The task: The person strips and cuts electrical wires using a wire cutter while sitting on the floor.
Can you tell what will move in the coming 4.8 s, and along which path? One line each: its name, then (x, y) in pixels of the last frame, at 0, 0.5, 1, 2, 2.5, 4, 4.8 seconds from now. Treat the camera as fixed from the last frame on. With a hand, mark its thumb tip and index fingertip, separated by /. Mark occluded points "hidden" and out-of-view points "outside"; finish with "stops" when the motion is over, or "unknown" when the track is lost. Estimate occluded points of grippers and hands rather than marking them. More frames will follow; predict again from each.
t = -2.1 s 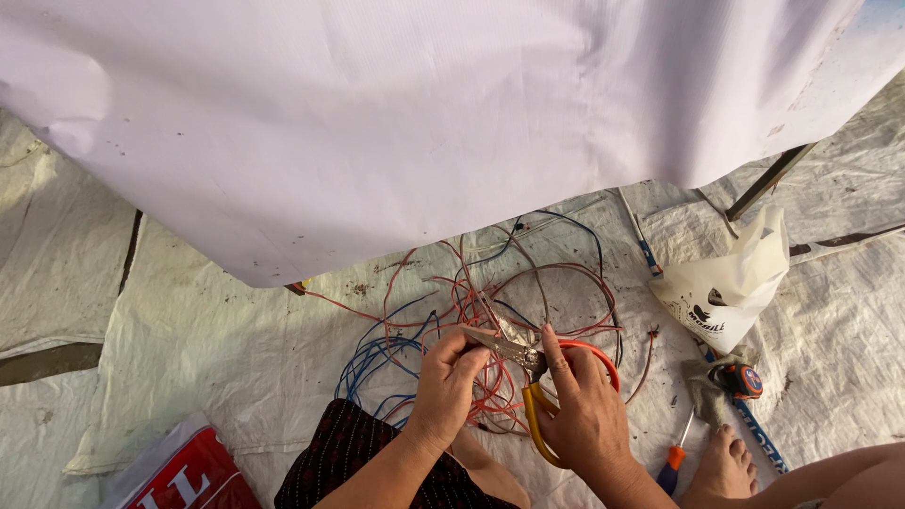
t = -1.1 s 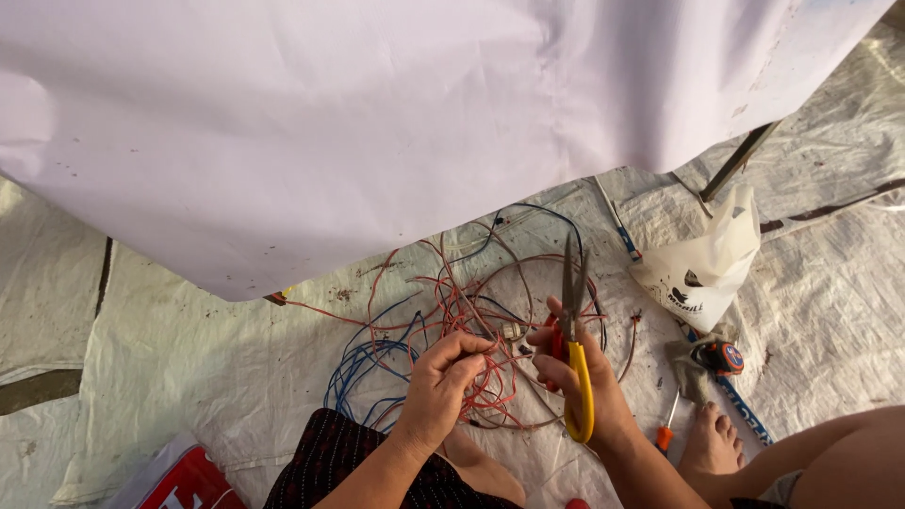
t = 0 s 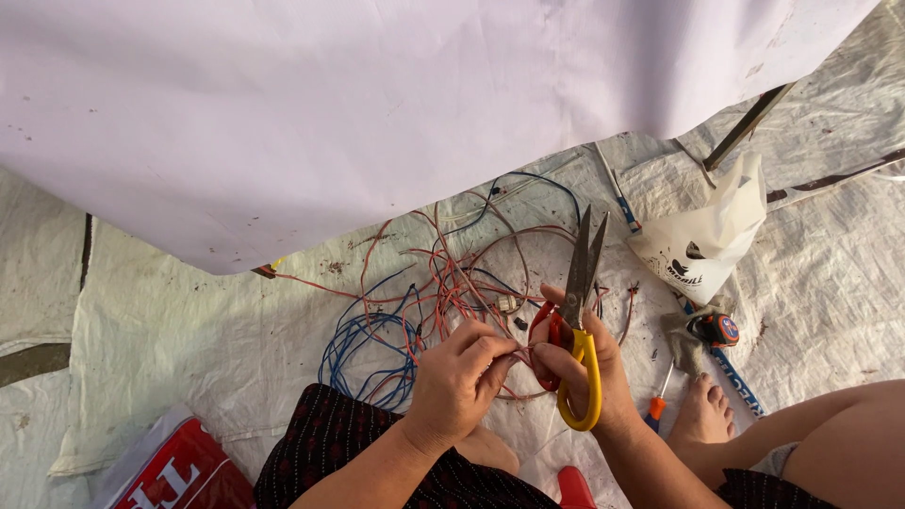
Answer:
scissors with yellow and red handles: (573, 314) (522, 347) (510, 343) (512, 335) (512, 333) (508, 336) (507, 343)
red electrical wire: (506, 356) (467, 344) stops
left hand: (507, 361)/(510, 347) (461, 317)/(460, 305) (454, 317)/(461, 309) (461, 322)/(461, 325) (462, 321)/(458, 327) (456, 318)/(451, 322) (444, 315)/(449, 307)
right hand: (541, 357)/(545, 290) (496, 387)/(524, 297) (502, 388)/(513, 301) (512, 373)/(519, 299) (513, 368)/(523, 296) (505, 373)/(517, 302) (484, 398)/(514, 306)

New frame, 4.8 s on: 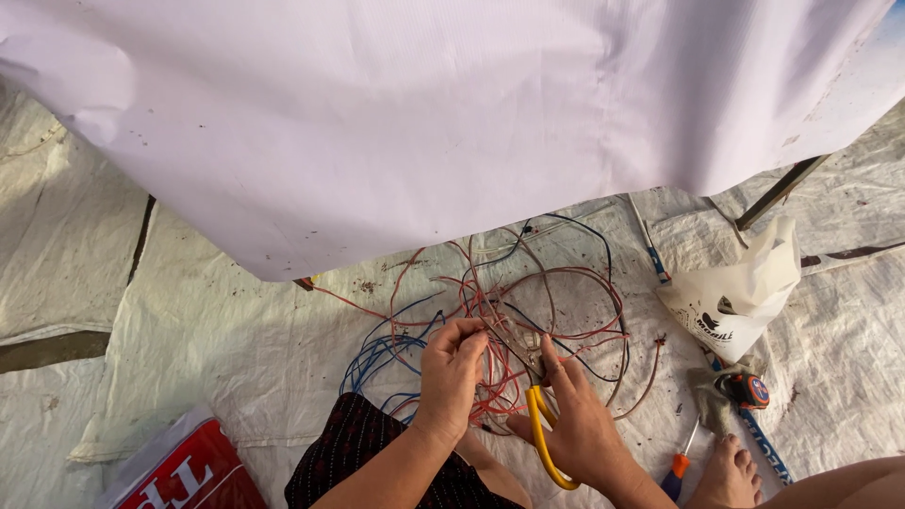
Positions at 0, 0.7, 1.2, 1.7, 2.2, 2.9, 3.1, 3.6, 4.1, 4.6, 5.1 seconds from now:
right hand: (510, 426)/(547, 338) (527, 398)/(547, 340) (526, 409)/(530, 353) (520, 418)/(549, 339) (545, 407)/(553, 338) (546, 409)/(555, 339) (546, 409)/(554, 339) (545, 405)/(553, 339) (529, 406)/(555, 336) (517, 414)/(556, 332) (523, 409)/(555, 333)

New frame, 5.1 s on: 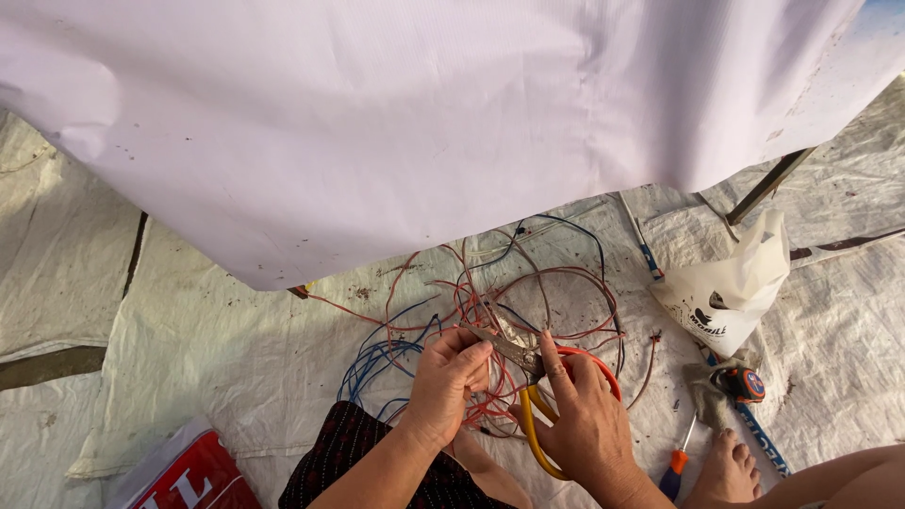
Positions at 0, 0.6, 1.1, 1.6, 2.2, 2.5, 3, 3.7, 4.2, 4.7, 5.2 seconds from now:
right hand: (516, 409)/(546, 333) (504, 422)/(541, 333) (503, 416)/(546, 334) (504, 413)/(544, 333) (506, 414)/(545, 334) (505, 419)/(542, 336) (523, 403)/(542, 339) (535, 398)/(536, 343) (520, 404)/(526, 348) (513, 415)/(538, 333) (518, 411)/(529, 343)

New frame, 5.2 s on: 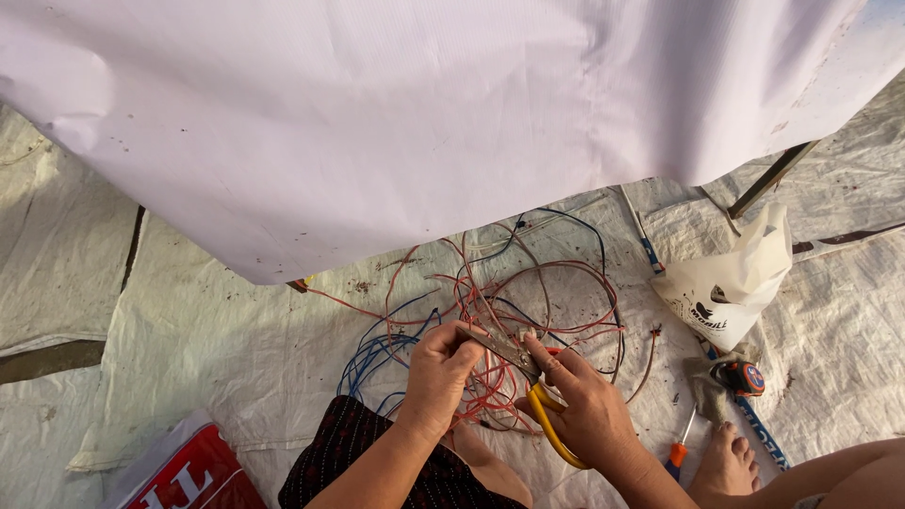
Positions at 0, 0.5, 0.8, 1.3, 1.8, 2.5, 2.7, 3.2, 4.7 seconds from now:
left hand: (477, 350)/(485, 348) (481, 351)/(485, 348) (488, 349)/(493, 350) (466, 335)/(488, 323) (479, 340)/(490, 327) (477, 353)/(483, 349) (468, 354)/(474, 353) (473, 348)/(482, 348) (477, 359)/(492, 353)
right hand: (518, 406)/(529, 338) (525, 419)/(513, 356) (530, 407)/(533, 333) (521, 408)/(542, 330) (524, 416)/(539, 333) (524, 396)/(542, 331) (524, 396)/(541, 333) (512, 413)/(531, 339) (520, 401)/(533, 335)

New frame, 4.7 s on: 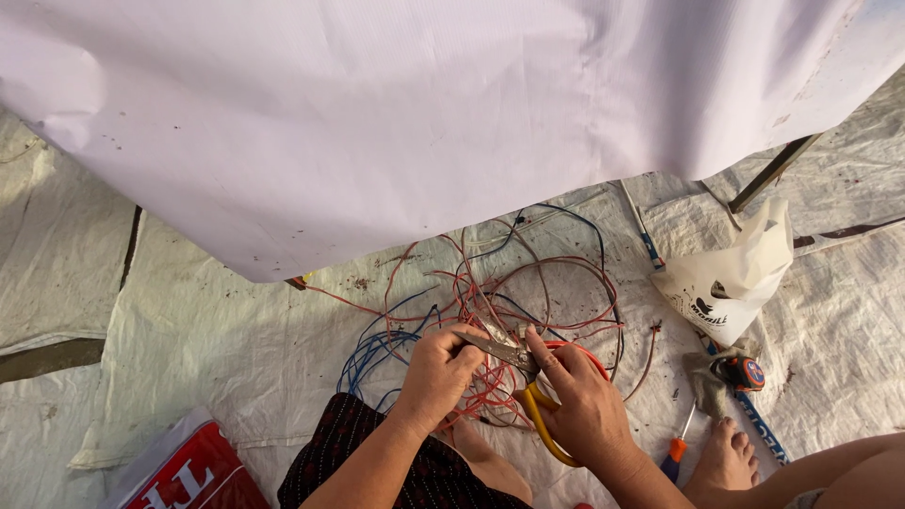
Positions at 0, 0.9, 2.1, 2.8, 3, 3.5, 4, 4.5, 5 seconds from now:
left hand: (475, 355)/(489, 348) (485, 354)/(496, 339) (493, 356)/(490, 347) (494, 353)/(500, 337) (493, 354)/(498, 342) (498, 355)/(499, 353) (498, 362)/(501, 363) (498, 366)/(504, 356) (502, 367)/(500, 365)
right hand: (518, 396)/(530, 330) (512, 408)/(536, 331) (522, 401)/(546, 327) (507, 423)/(546, 324) (509, 421)/(545, 324) (505, 416)/(542, 324) (509, 422)/(543, 327) stops

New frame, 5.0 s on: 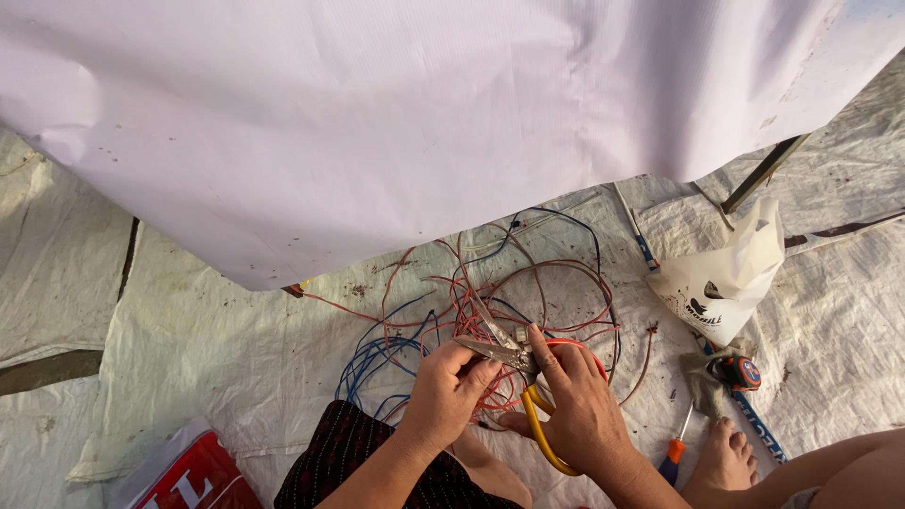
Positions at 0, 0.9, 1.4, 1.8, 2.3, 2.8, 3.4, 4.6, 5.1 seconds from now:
left hand: (495, 367)/(493, 364) (484, 358)/(484, 323) (482, 351)/(488, 348) (491, 354)/(488, 355) (491, 354)/(495, 332) (489, 353)/(487, 350) (492, 356)/(496, 328) (497, 359)/(497, 347) (482, 350)/(481, 352)

